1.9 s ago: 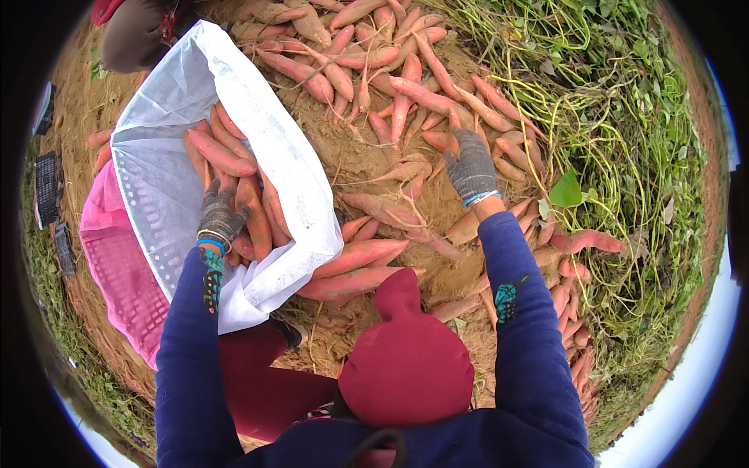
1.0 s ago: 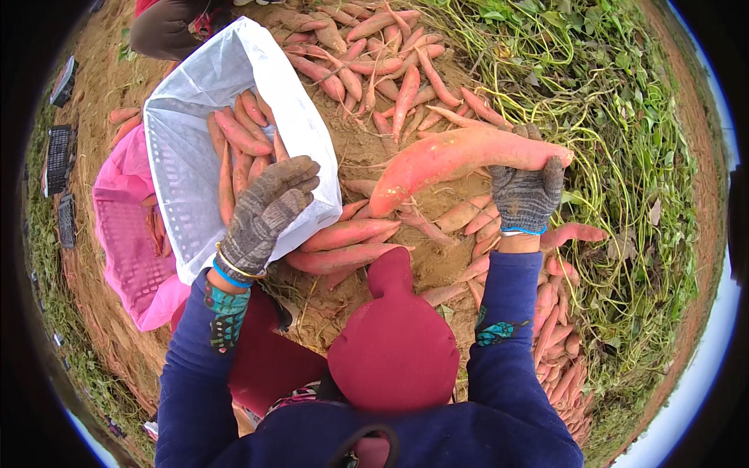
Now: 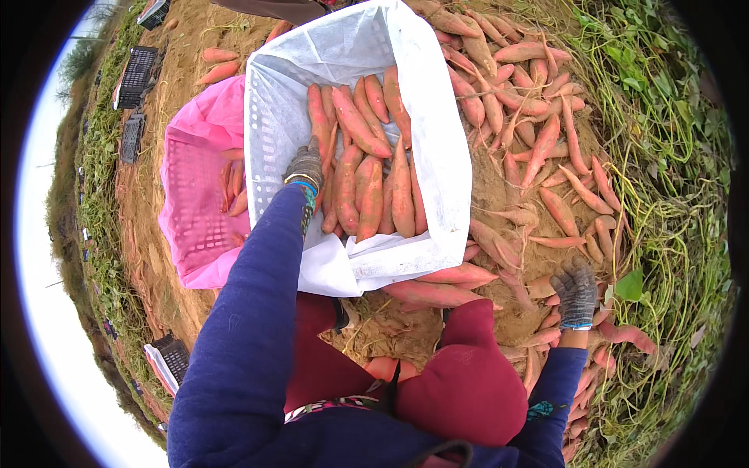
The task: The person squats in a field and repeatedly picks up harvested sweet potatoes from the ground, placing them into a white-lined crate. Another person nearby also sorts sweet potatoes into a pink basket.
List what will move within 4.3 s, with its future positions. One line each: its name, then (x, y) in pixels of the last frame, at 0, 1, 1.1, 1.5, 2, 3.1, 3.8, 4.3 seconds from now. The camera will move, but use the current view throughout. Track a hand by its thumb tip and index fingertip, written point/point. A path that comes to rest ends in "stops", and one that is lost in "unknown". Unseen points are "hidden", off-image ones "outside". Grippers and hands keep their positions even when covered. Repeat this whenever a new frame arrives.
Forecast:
pale pointed sweet potato: (585, 192) (585, 192) (585, 192) (567, 174) (548, 178) (529, 191) (352, 122) (357, 147)
blunt orange-pink sweet potato: hidden hidden hidden hidden hidden (529, 185) (394, 181) hidden
slender pink sweet potato: (605, 184) (605, 184) (605, 184) (605, 184) (605, 184) (588, 185) (548, 238) (395, 216)
left hand: (322, 165)/(315, 138) (316, 203)/(313, 187) (326, 208)/(327, 188) (350, 199)/(352, 177) (361, 198)/(365, 175) (540, 145)/(543, 138) (407, 202)/(379, 151) (394, 193)/(396, 168)
right hand: (580, 269)/(578, 260) (572, 225)/(579, 214) (573, 206)/(578, 199) (567, 195)/(567, 177) (547, 197)/(539, 164) (590, 209)/(597, 203) (526, 292)/(539, 253) (434, 315)/(438, 295)

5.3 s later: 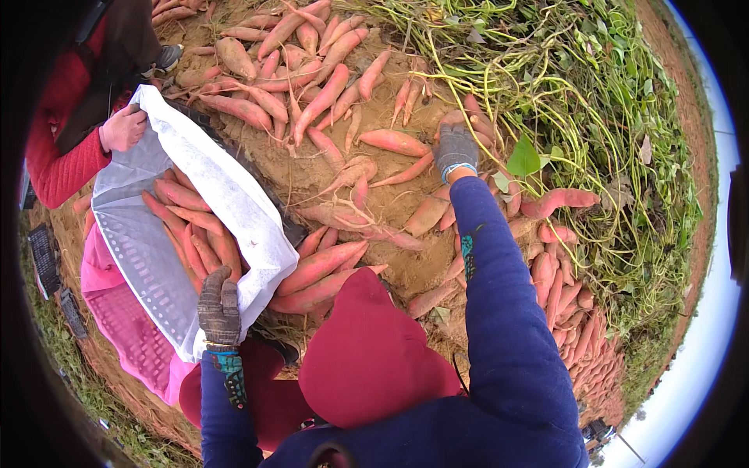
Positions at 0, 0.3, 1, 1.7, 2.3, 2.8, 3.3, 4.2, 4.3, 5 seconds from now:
long dirty orange sweet potato: (453, 121) (429, 117) (295, 172) (296, 169) (307, 185) (212, 183) (188, 230) hidden hidden hidden
large thick sweet potato: hidden hidden hidden hidden (341, 200) (238, 160) (211, 204) hidden hidden hidden
left hand: (227, 283)/(224, 270) (284, 238)/(267, 202) (310, 179)/(311, 172) (305, 171)/(311, 163) (299, 205)/(336, 171) (189, 139)/(205, 123) (162, 227)/(184, 196) (114, 313)/(112, 284) (116, 322)/(112, 291) (251, 297)/(229, 279)
right hand: (440, 141)/(446, 133) (424, 127)/(433, 112) (474, 120)/(476, 109) (473, 126)/(474, 120) (435, 153)/(433, 145) (471, 113)/(474, 106) (476, 134)/(476, 116) (346, 247)/(343, 232) (368, 252)/(364, 237) (406, 243)/(405, 226)

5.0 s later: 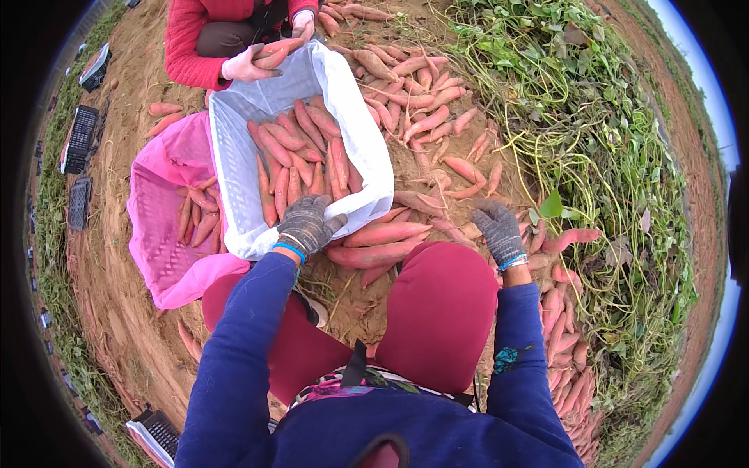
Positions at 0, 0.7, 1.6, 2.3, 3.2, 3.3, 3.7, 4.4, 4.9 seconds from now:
tapered muddy sweet potato: (461, 170) (461, 170) (461, 170) (456, 178) (253, 158) (275, 161) (312, 168) hidden hidden
long pink sweet potato: (427, 122) (427, 122) (427, 122) (427, 122) (427, 122) (427, 122) (484, 140) (487, 157) (489, 166)
left hand: (343, 217)/(325, 202) (345, 230)/(325, 212) (342, 221)/(324, 207) (333, 220)/(321, 204) (254, 135)/(257, 131) (278, 141)/(273, 133) (320, 170)/(308, 154) (346, 220)/(333, 193) (328, 242)/(325, 215)
right hand: (474, 215)/(475, 207) (405, 144)/(405, 139) (453, 234)/(459, 234) (466, 185)/(473, 179) (417, 166)/(421, 153) (420, 167)/(425, 157) (481, 141)/(480, 136) (530, 205)/(528, 192) (484, 274)/(497, 268)

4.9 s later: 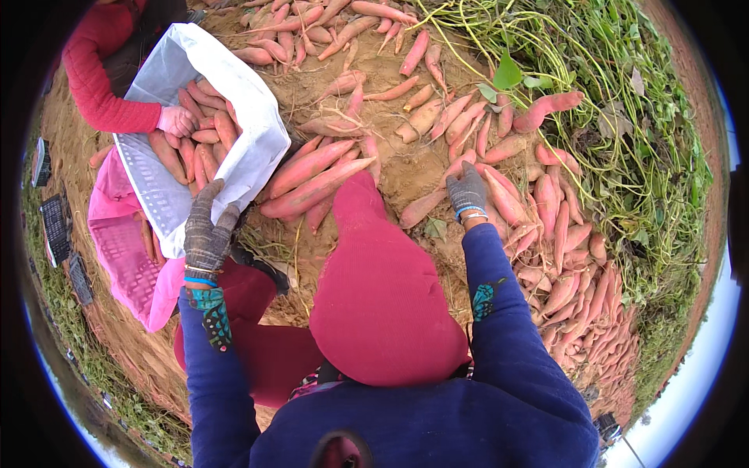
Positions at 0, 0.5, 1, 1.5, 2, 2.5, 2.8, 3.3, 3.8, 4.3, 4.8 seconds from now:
long thin-tailed sweet potato: (451, 115) (451, 115) (451, 115) (418, 87) (306, 100) (236, 164) (260, 201) (217, 170) (220, 174) (130, 190) (124, 266)
tapered orange sweet potato: (465, 122) (465, 122) (465, 122) (433, 74) (322, 68) (222, 50) hidden hidden hidden hidden hidden
small pink sweet potato: hidden hidden hidden hidden (425, 57) (425, 57) (425, 57) (434, 64) (289, 106) (155, 135) hidden
pointed light pink sweet potato: (504, 117) (504, 117) (504, 117) (504, 117) (504, 117) (504, 117) (504, 117) (504, 117) (504, 117) (504, 117) (488, 122)
left hand: (230, 209)/(218, 184) (213, 217)/(209, 190) (200, 204)/(194, 182) (218, 185)/(215, 160) (268, 135)/(289, 118) (248, 181)/(249, 160) (275, 215)/(275, 182) (239, 172)/(232, 134) (190, 163)/(233, 130) (104, 155)/(123, 123) (97, 241)/(89, 239)
right hand: (450, 177)/(464, 165) (462, 135)/(473, 137) (435, 95)/(468, 92) (422, 111)/(441, 95) (337, 145)/(336, 98) (198, 32)/outside (363, 68)/(365, 63) (426, 86)/(438, 76) (333, 167)/(323, 149) (188, 219)/(179, 199) (491, 106)/(501, 101)

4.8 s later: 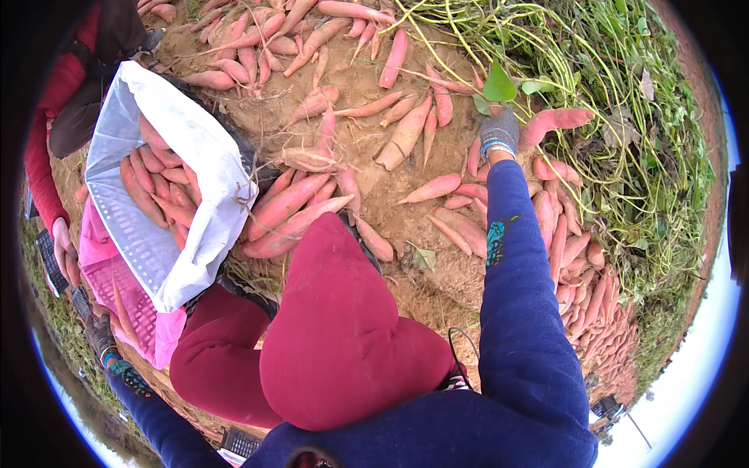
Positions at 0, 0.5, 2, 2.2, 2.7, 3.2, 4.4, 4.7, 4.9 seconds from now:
pointed light pink sweet potato: (479, 138) (459, 148) (132, 173) (164, 200) (164, 200) hidden hidden hidden hidden
small long-rooted sweet potato: (451, 85) (451, 85) (451, 85) (466, 87) (334, 189) (118, 299) hidden hidden hidden
plump pointed sweet potato: hidden hidden hidden hidden hidden hidden (531, 244) (611, 273) (636, 337)
left hand: (93, 296)/(85, 293) (128, 255)/(124, 232) (148, 206)/(137, 197) (139, 221)/(128, 212) (268, 197)/(296, 185) (141, 254)/(133, 215) (123, 308)/(109, 290) (193, 329)/(172, 273) (337, 421)/(338, 383)
right hand: (483, 117)/(495, 109) (465, 147)/(458, 137) (258, 139)/(257, 117) (428, 81)/(434, 70) (390, 232)/(382, 204) (228, 292)/(234, 265) (522, 240)/(529, 218) (629, 273)/(630, 251) (662, 372)/(670, 334)

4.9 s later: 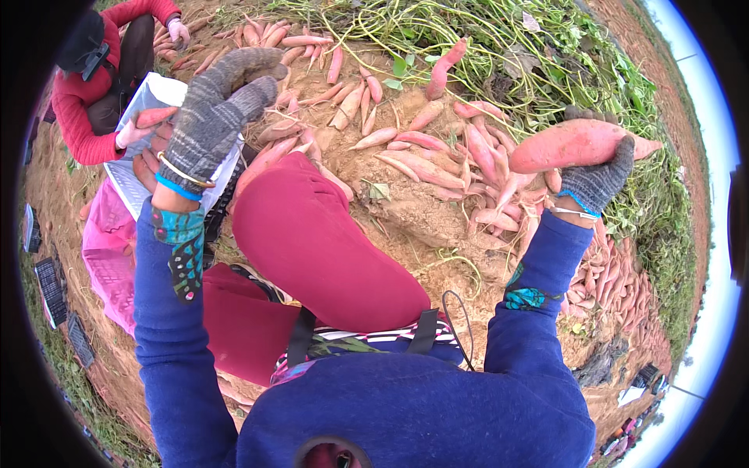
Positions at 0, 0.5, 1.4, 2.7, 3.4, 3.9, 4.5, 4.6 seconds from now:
plump pointed sweet potato: (579, 145) (268, 98) (302, 205) (294, 202) hidden hidden hidden hidden
large long sweet potato: (427, 171) (419, 168) (405, 163) (259, 145) (323, 164) stops
hooked orange sweet potato: hidden hidden hidden (423, 179) (399, 139) (389, 203) stops
curved bright pink sweet potato: (424, 140) (424, 140) (424, 140) (424, 140) (424, 140) (424, 140) (413, 144) (410, 150)
left hand: (271, 87)/(277, 56) (240, 124)/(253, 113) (277, 225)/(269, 214) (235, 119)/(241, 126) (314, 146)/(312, 132) (279, 182)/(274, 168) (276, 174)/(271, 166) (274, 177)/(270, 170)
right hand: (625, 142)/(605, 118) (405, 39)/(346, 40) (416, 172)/(423, 160) (430, 199)/(435, 191) (399, 169)/(393, 161) (425, 162)/(423, 132) (425, 163)/(434, 150) (425, 168)/(431, 155)

